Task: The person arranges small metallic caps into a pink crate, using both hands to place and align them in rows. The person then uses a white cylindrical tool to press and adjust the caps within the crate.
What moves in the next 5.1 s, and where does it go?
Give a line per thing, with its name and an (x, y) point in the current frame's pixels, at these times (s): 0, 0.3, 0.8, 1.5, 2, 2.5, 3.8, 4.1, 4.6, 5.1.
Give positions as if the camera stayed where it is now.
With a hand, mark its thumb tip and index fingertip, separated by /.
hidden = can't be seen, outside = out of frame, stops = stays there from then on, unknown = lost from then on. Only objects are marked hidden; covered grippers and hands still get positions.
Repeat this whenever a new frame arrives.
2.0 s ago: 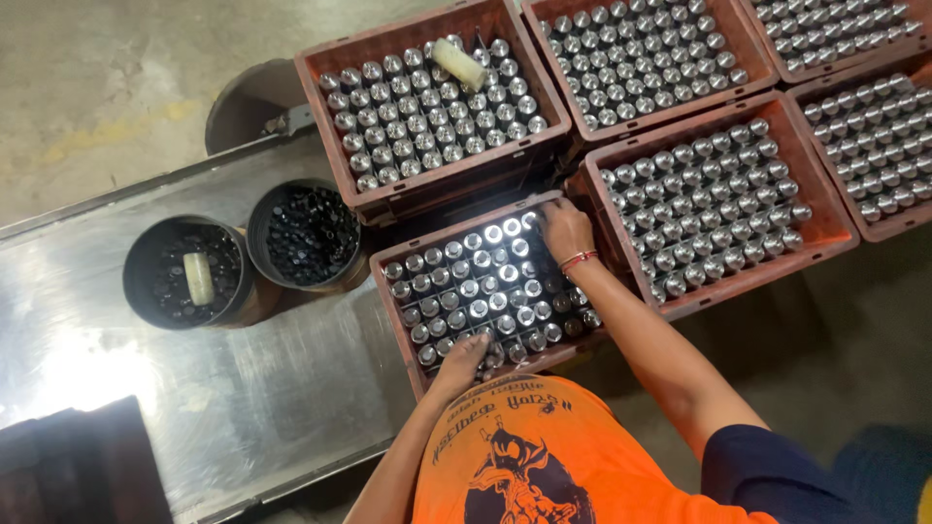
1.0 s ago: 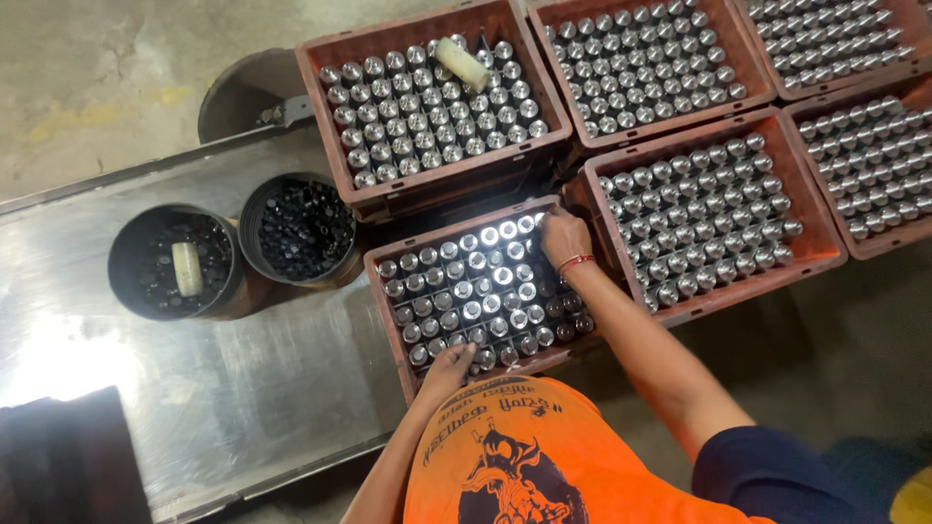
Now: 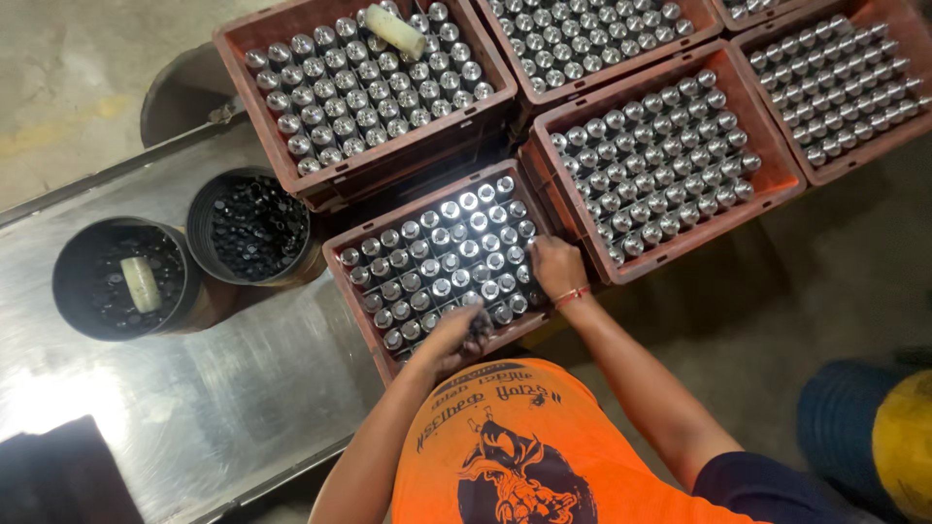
handful of small dark caps: (479, 327) (474, 352) (462, 330) (487, 325) (477, 322) (494, 315) (505, 324) (505, 323) (486, 322) (490, 307)
left hand: (479, 299)/(486, 322) (482, 328)/(486, 340) (463, 310)/(471, 314) (492, 302)/(493, 307) (483, 302)/(490, 312) (501, 317)/(497, 314) (503, 321)/(504, 317) (511, 326)/(508, 320) (481, 318)/(489, 313) (499, 304)/(500, 302)
right hand: (526, 241)/(532, 243) (535, 234)/(535, 237) (532, 265)/(529, 249) (501, 314)/(496, 294) (522, 284)/(526, 279) (503, 316)/(507, 309) (508, 324)/(514, 320) (532, 304)/(534, 304) (548, 292)/(539, 288) (535, 295)/(537, 297)

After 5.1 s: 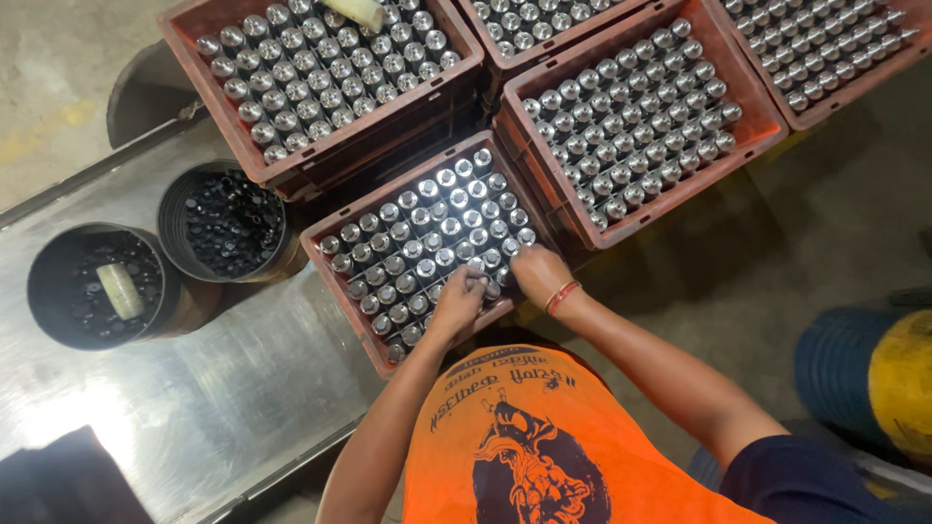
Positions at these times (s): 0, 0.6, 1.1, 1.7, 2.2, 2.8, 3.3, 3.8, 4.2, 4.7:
white cylindrical mallet tool: (355, 9) (355, 9) (355, 9) (355, 9) (355, 9) (353, 1) (339, 4) (436, 234) (440, 275) (399, 348)
handful of small dark caps: (476, 284) (482, 290) (437, 306) (238, 262) hidden hidden hidden hidden hidden hidden
left hand: (485, 280)/(487, 278) (497, 294)/(487, 288) (443, 281)/(443, 286) (213, 234)/(221, 235) (97, 261)/(82, 277) (361, 23)/outside (371, 21)/outside (411, 243)/(407, 231) (383, 306)/(368, 289) (344, 359)/(339, 342)
right hand: (521, 267)/(522, 270) (503, 282)/(507, 283) (539, 261)/(545, 264) (548, 252)/(548, 255) (546, 260)/(549, 265) (527, 279)/(547, 252) (525, 273)/(538, 255) (517, 293)/(523, 248) (440, 280)/(446, 235) (395, 370)/(374, 350)

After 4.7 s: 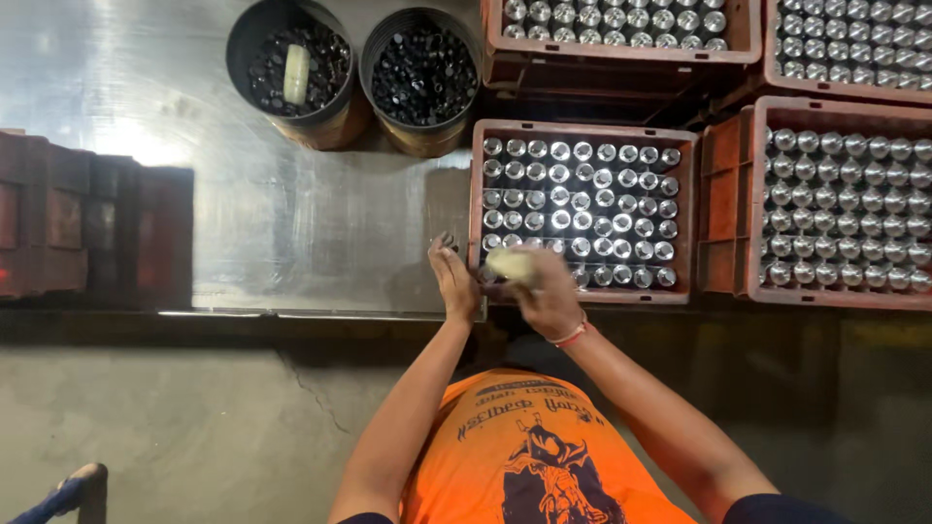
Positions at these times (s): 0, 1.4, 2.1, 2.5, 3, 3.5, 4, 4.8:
white cylindrical mallet tool: (513, 266) (533, 120) (540, 156) (533, 203) (533, 236) (561, 249) (535, 207) (540, 135)
left hand: (446, 249)/(446, 233) (461, 246)/(450, 227) (465, 246)/(455, 224) (464, 244)/(457, 220) (489, 256)/(472, 233) (465, 246)/(456, 223) stops
right hand: (501, 282)/(502, 251) (509, 132)/(509, 103) (530, 167)/(540, 126) (514, 212)/(521, 186) (529, 251)/(533, 216) (556, 255)/(569, 227) (529, 212)/(536, 180) (532, 133)/(535, 90)

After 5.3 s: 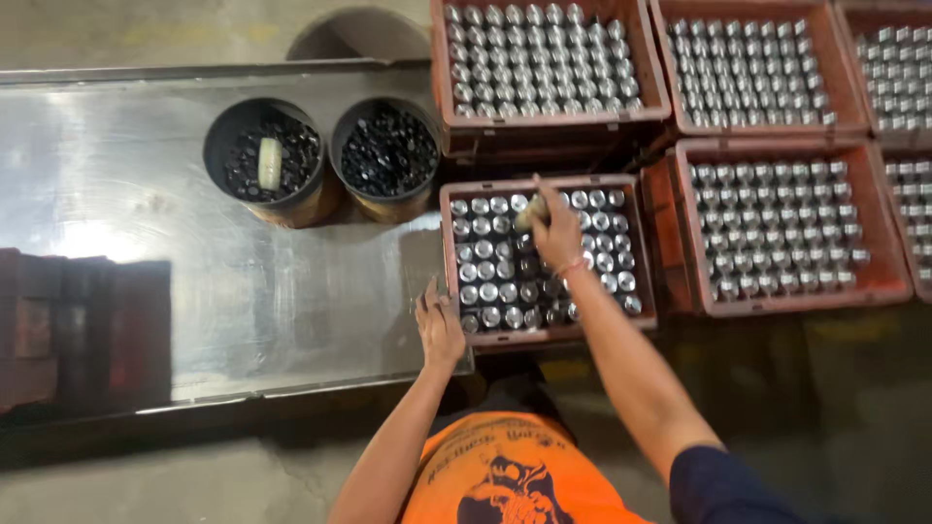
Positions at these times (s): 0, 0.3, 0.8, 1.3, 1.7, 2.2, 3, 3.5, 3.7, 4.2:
white cylindrical mallet tool: (532, 215) (538, 234) (544, 283) (579, 304) (567, 282) (560, 239) (579, 192) (604, 216) (609, 225) (603, 276)
right hand: (536, 207)/(542, 168) (542, 235)/(542, 204) (543, 280)/(550, 245) (568, 315)/(577, 297) (564, 282)/(565, 258) (561, 234)/(570, 198) (578, 180)/(595, 144) (590, 222)/(594, 207) (607, 233)/(623, 201) (606, 279)/(614, 258)

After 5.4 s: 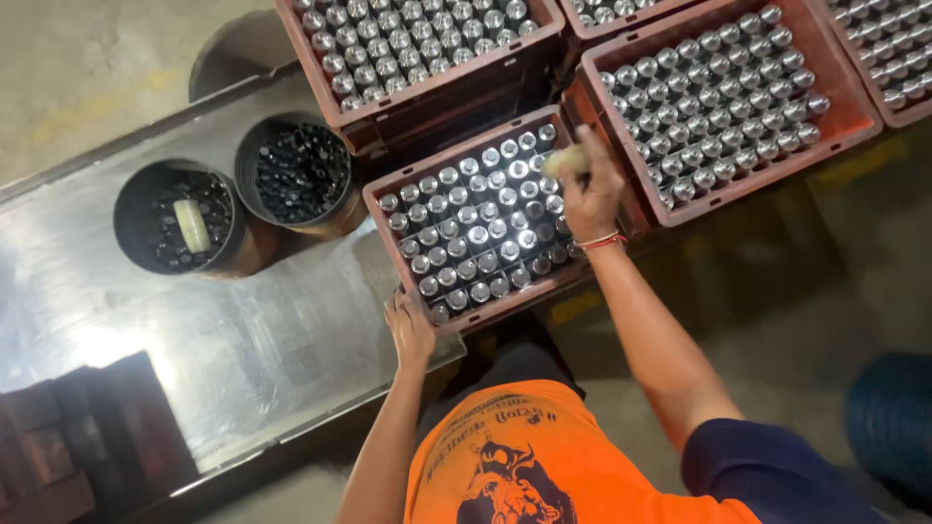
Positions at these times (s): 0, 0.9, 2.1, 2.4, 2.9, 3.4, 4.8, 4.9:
white cylindrical mallet tool: (565, 162) (534, 110) (577, 217) (594, 237) (595, 210) (587, 146) (667, 73) (667, 73)
left hand: (409, 297)/(403, 285) (408, 297)/(403, 286) (409, 297)/(404, 286) (410, 295)/(402, 284) (410, 294)/(402, 283) (412, 296)/(405, 285) (423, 281)/(403, 293) (424, 273)/(405, 290)
right hand: (561, 173)/(575, 139) (529, 106)/(536, 67) (583, 222)/(593, 189) (598, 245)/(609, 209) (597, 211)/(616, 177) (578, 158)/(597, 121) (633, 151)/(647, 130) (565, 203)/(572, 186)

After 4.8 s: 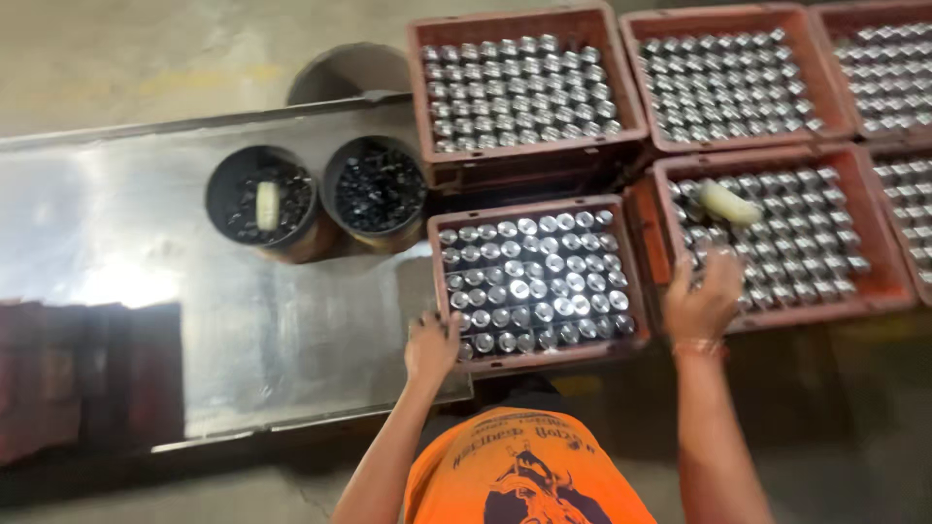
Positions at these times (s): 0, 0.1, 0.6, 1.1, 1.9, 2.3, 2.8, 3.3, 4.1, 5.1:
pink crate of metal parts: (536, 284) (535, 283) (521, 313) (465, 338) (160, 352) (92, 369) (75, 369) (125, 362) (180, 323) hidden
pink crate of metal parts: (779, 234) (779, 234) (779, 234) (779, 234) (779, 234) (779, 234) (779, 234) (779, 234) (779, 234) (713, 257)
left hand: (458, 316)/(434, 322) (459, 309)/(436, 320) (456, 369)/(433, 375) (378, 349)/(359, 347) (127, 414)/(66, 434) (118, 423)/(58, 457) (104, 423)/(47, 453) (110, 419)/(40, 456) (423, 227)/(384, 201) (677, 273)/(639, 245)
right hand: (685, 257)/(702, 243) (612, 285)/(621, 271) (583, 257)/(603, 258) (556, 304)/(573, 315) (279, 310)/(315, 317) (200, 326)/(244, 337) (187, 326)/(235, 336) (345, 346)/(358, 327) (570, 271)/(579, 256) (886, 282)/(900, 313)

